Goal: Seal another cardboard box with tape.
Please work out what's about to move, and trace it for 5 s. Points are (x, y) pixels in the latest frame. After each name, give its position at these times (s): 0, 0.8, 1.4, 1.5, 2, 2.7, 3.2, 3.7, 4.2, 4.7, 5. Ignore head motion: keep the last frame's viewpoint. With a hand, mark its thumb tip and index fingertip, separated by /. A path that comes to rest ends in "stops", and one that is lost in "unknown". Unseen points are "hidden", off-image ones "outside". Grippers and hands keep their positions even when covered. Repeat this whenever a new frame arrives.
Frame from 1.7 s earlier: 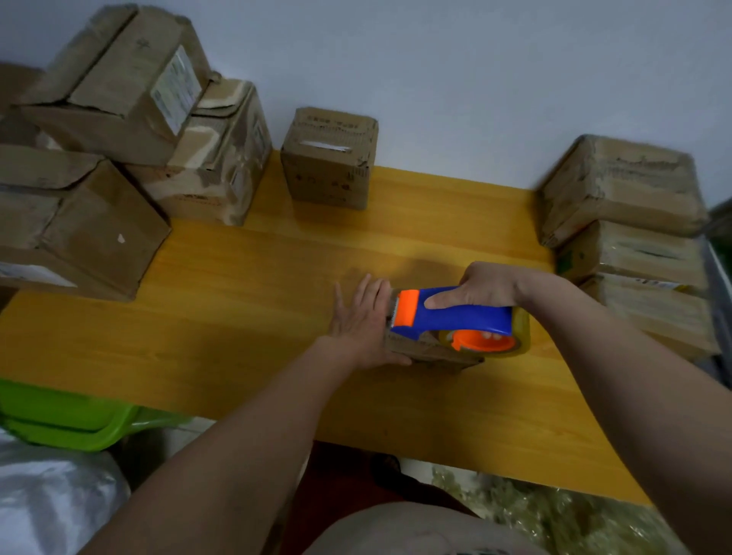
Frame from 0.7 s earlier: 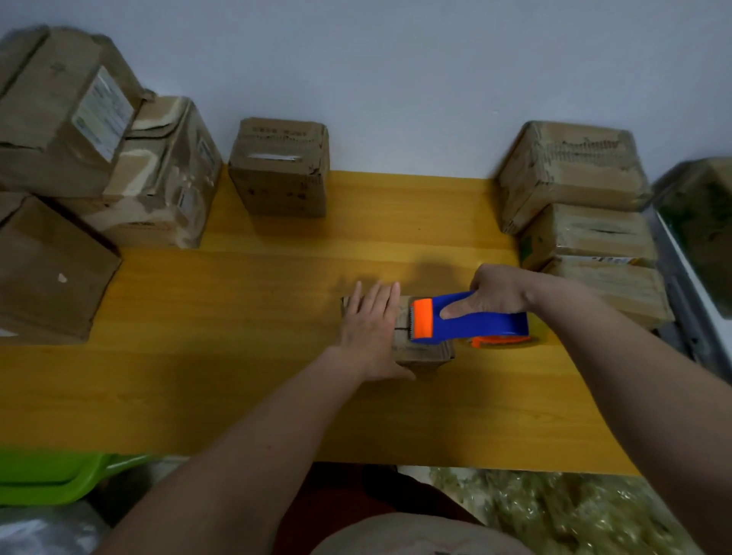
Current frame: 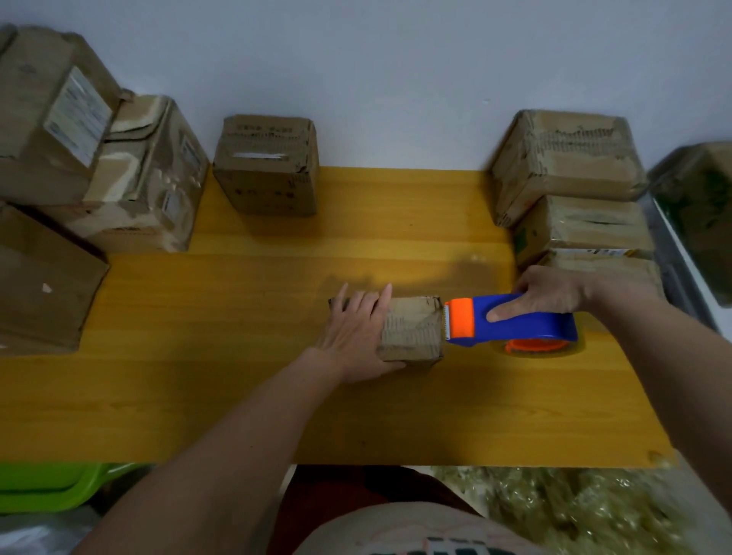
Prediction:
small rectangular cardboard box: (385, 328) (356, 323) (349, 323) (349, 323) (350, 323) (359, 318) (342, 311) (329, 317) (328, 316) (326, 318) (323, 321)
blue and orange tape dispenser: (511, 322) (483, 328) (493, 330) (490, 330) (483, 319) (481, 341) stops
left hand: (409, 365)/(387, 283) (402, 363)/(385, 283) (378, 359)/(363, 274) (379, 358)/(361, 275) (380, 355)/(360, 277) (369, 332)/(303, 283) (304, 326)/(293, 316) (285, 300)/(292, 325) (308, 305)/(297, 317) (277, 293)/(284, 318) (302, 320)/(286, 320)
right hand: (486, 315)/(511, 319) (471, 322)/(483, 328) (476, 329)/(498, 333) (470, 330)/(494, 331) (456, 317)/(480, 314) (451, 320)/(457, 322) (391, 306)/(395, 282) (368, 305)/(373, 328) (328, 309)/(377, 324) (383, 302)/(382, 324) (324, 323)/(379, 327)

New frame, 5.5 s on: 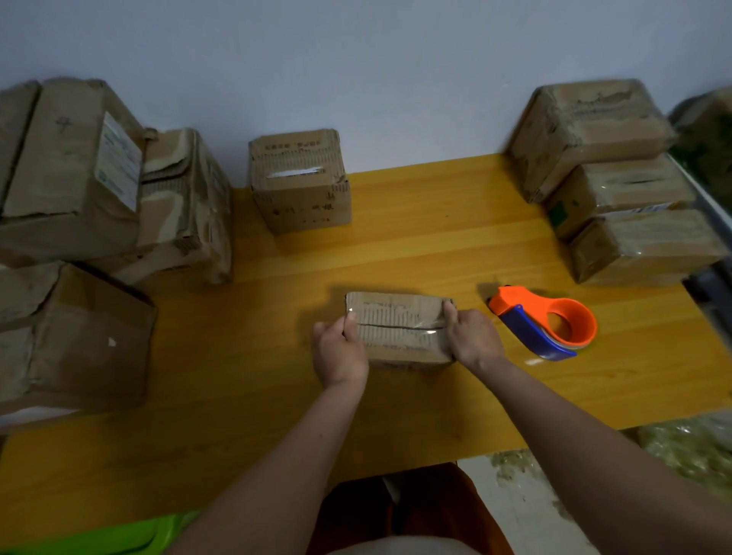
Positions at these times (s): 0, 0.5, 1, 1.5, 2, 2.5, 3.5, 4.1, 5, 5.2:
small rectangular cardboard box: (399, 327) (401, 311) (406, 306) (414, 297) (424, 296) stops
blue and orange tape dispenser: (543, 322) (543, 322) (543, 322) (539, 317) (519, 307) (520, 313) (513, 329) (485, 319) (551, 320) (535, 320)
left hand: (344, 312)/(354, 329) (451, 330)/(414, 285) (441, 368)/(434, 294) (441, 341)/(439, 289) (476, 301)/(441, 253) (492, 290)/(503, 289) (404, 333)/(406, 339) (388, 337)/(405, 358) (405, 374)/(411, 321) (406, 373)/(415, 320)
right hand: (447, 300)/(451, 338) (465, 327)/(459, 285) (437, 350)/(463, 318) (513, 332)/(535, 312) (544, 332)/(546, 327) (568, 341)/(564, 340) (513, 343)/(524, 341) (469, 330)/(493, 320) (544, 335)/(564, 328) (519, 329)/(553, 314)

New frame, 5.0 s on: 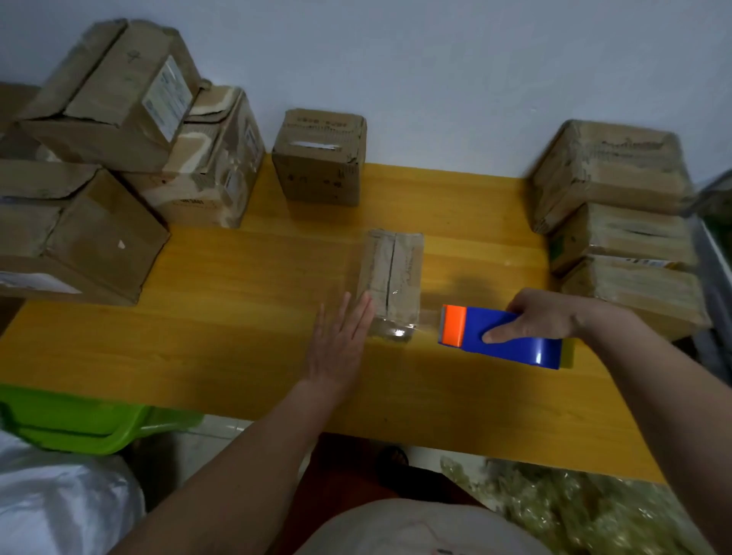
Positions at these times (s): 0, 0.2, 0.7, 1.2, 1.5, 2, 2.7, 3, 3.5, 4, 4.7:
small rectangular cardboard box: (390, 284) (391, 282) (385, 281) (379, 285) (377, 285) (347, 296) (348, 301) (344, 299) (373, 325) (398, 310) (399, 278)
blue and orange tape dispenser: (503, 335) (491, 332) (486, 310) (496, 331) (496, 331) (496, 331) (496, 331) (496, 331) (496, 331) (496, 331) (487, 319)
left hand: (351, 343)/(366, 294) (349, 340)/(369, 293) (382, 361)/(364, 298) (406, 336)/(404, 275) (403, 334)/(380, 261) (397, 321)/(370, 256) (402, 312)/(368, 254) (401, 302)/(353, 250) (361, 272)/(362, 281) (381, 263)/(363, 259) (403, 316)/(421, 283)
right hand: (479, 338)/(504, 340) (462, 330)/(499, 325) (472, 315)/(494, 318) (419, 301)/(430, 284) (417, 289)/(416, 290) (415, 248)/(410, 247) (381, 269)/(397, 254) (402, 291)/(410, 278) (406, 277)/(410, 273) (437, 295)/(434, 297) (500, 334)/(505, 326)

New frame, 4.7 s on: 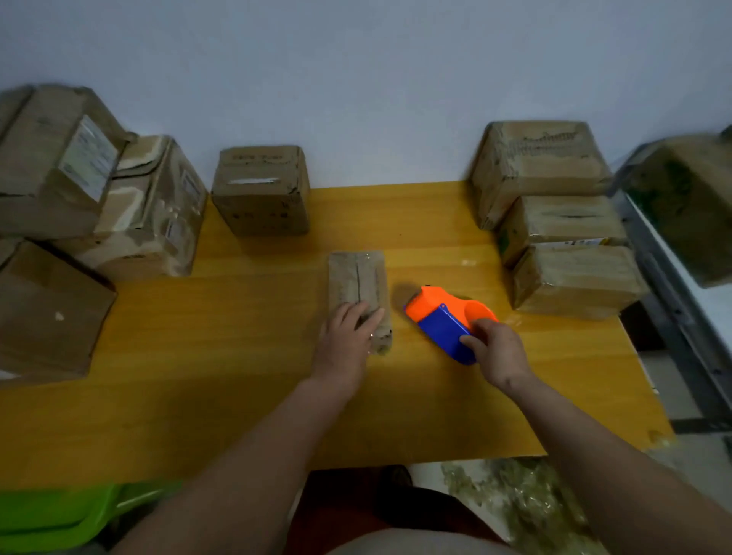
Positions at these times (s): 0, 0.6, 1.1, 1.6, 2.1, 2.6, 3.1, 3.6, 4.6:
small rectangular cardboard box: (358, 300) (358, 292) (358, 292) (358, 292) (358, 292) (358, 292) (358, 292) (360, 295) (295, 360)
blue and orange tape dispenser: (452, 323) (445, 345) (435, 357) (411, 376) (443, 361) (431, 319) (429, 318) (472, 329) (461, 331)
left hand: (368, 337)/(379, 302) (393, 312)/(409, 304) (383, 316)/(388, 313) (352, 328)/(357, 333) (313, 336)/(314, 336) (312, 320)/(317, 317) (318, 335)/(286, 317) (341, 360)/(352, 305) (365, 364)/(324, 291)
right hand: (464, 337)/(468, 328) (477, 362)/(462, 356) (458, 368)/(457, 367) (408, 390)/(411, 400) (427, 382)/(444, 374) (400, 326)/(438, 316) (400, 325)/(431, 316) (446, 332)/(473, 333) (441, 332)/(465, 332)

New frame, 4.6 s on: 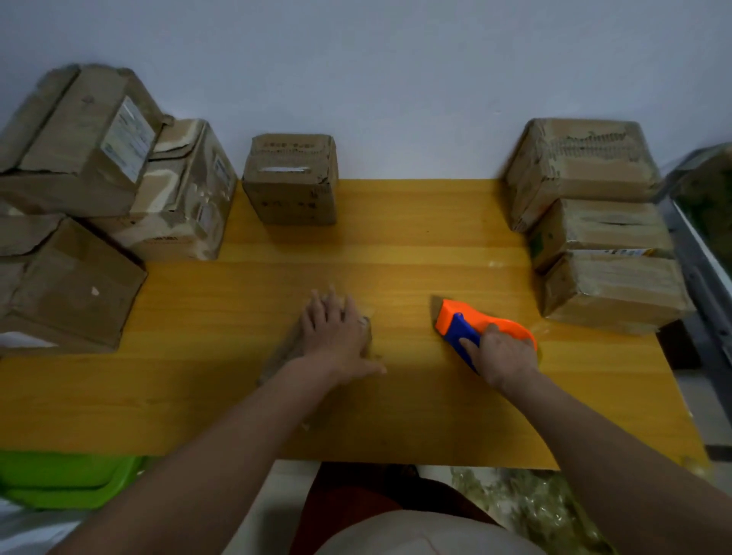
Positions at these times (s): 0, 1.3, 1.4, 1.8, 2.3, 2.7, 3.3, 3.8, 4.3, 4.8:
small rectangular cardboard box: (315, 352) (326, 321) (326, 322) (328, 324) (337, 322) (339, 325) (336, 328) (337, 328) (339, 340) (336, 335)
left hand: (384, 361)/(347, 286) (366, 351)/(332, 283) (366, 351)/(332, 272) (365, 334)/(357, 270) (344, 354)/(340, 272) (340, 358)/(335, 270) (344, 372)/(329, 275) (353, 337)/(326, 278) (288, 311)/(260, 296) (290, 351)/(281, 343)
right hand: (464, 335)/(488, 336) (367, 275)/(372, 262) (394, 272)/(401, 257) (358, 315)/(372, 288) (358, 292)/(366, 274) (345, 274)/(345, 284) (394, 297)/(367, 299) (408, 312)/(389, 318) (357, 300)/(355, 315) (361, 319)/(367, 314)

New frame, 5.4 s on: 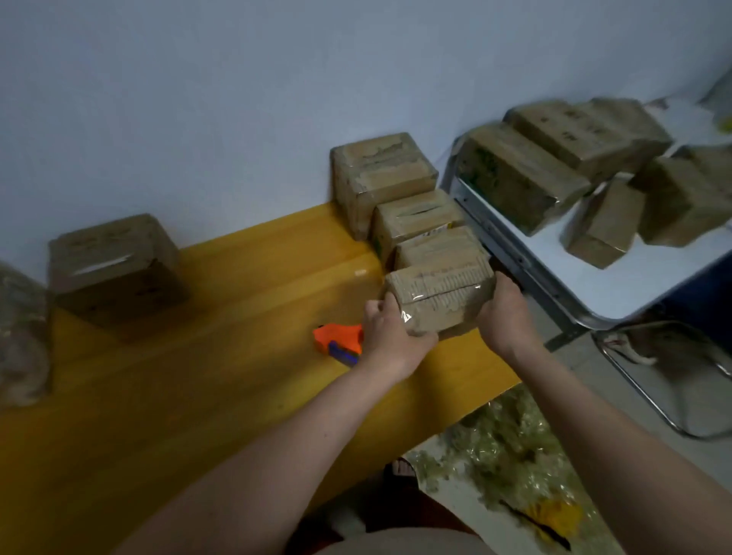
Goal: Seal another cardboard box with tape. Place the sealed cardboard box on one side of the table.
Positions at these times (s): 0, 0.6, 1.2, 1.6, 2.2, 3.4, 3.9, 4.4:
small rectangular cardboard box: (440, 298) (462, 313) (479, 295) stops
squarish printed cardboard box with white strip: (117, 270) (117, 270) (117, 270) (117, 270) (117, 270) (232, 366) (267, 394) (271, 391)
left hand: (433, 334)/(399, 304) (444, 336)/(441, 300) (347, 331)/(335, 306) (140, 446)/(112, 422) (13, 403)/outside (175, 380)/(166, 361) (223, 416)/(189, 390) (297, 430)/(258, 365)
right hand: (491, 301)/(481, 284) (492, 330)/(468, 292) (400, 301)/(374, 284) (246, 365)/(212, 351) (111, 351)/(97, 325) (244, 354)/(276, 345) (293, 356)/(310, 337) (301, 342)/(285, 322)

